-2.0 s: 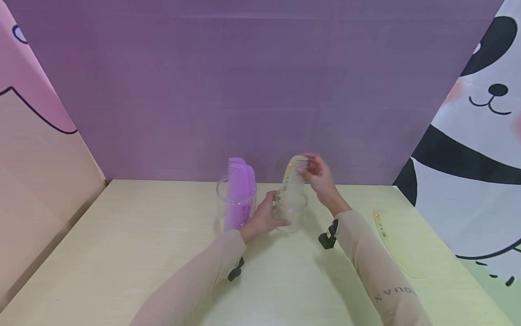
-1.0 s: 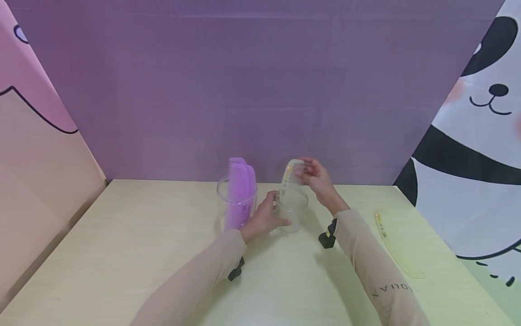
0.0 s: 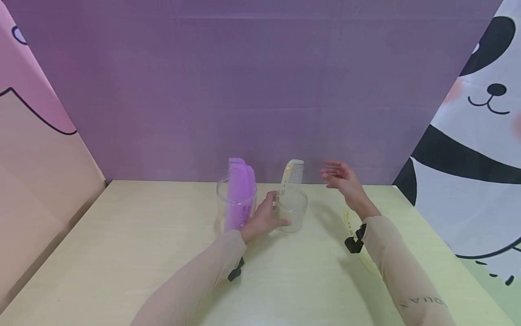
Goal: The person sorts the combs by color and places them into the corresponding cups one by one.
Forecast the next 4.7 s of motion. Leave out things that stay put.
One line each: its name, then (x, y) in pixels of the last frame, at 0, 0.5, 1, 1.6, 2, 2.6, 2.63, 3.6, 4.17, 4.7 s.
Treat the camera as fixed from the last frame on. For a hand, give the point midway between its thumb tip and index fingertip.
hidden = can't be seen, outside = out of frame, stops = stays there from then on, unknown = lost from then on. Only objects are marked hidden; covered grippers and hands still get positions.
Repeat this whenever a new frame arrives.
pale yellow comb: (359, 239) (359, 239) (359, 239) (359, 239) (359, 239) (364, 240) (364, 240) (363, 240) (361, 237) (359, 227)
right hand: (330, 169) (350, 186) (363, 200) (360, 209) (357, 211) (356, 212) (355, 212) (356, 210) (357, 204) (360, 192)

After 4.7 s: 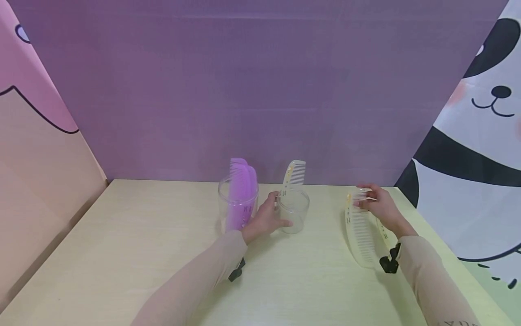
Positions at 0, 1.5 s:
pale yellow comb: (361, 228) (339, 163)
right hand: (362, 193) (357, 132)

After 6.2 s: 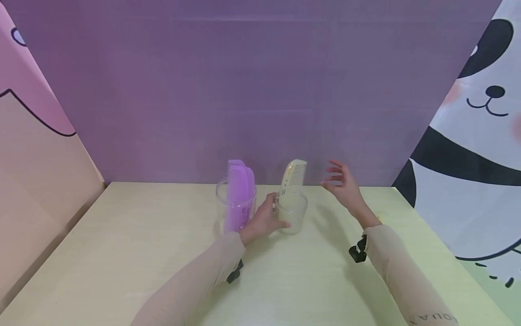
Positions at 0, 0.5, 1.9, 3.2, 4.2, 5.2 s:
right hand: (332, 171) (361, 184) (391, 218) (385, 221) (385, 220) (391, 211)

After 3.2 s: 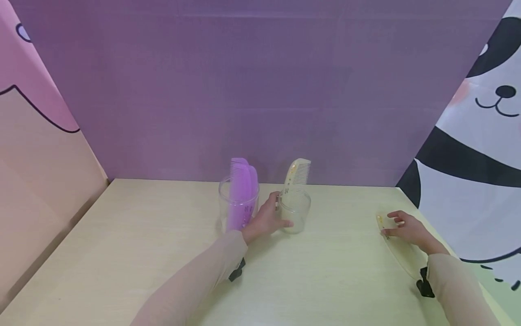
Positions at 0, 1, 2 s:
right hand: (389, 221) (389, 221) (395, 212)

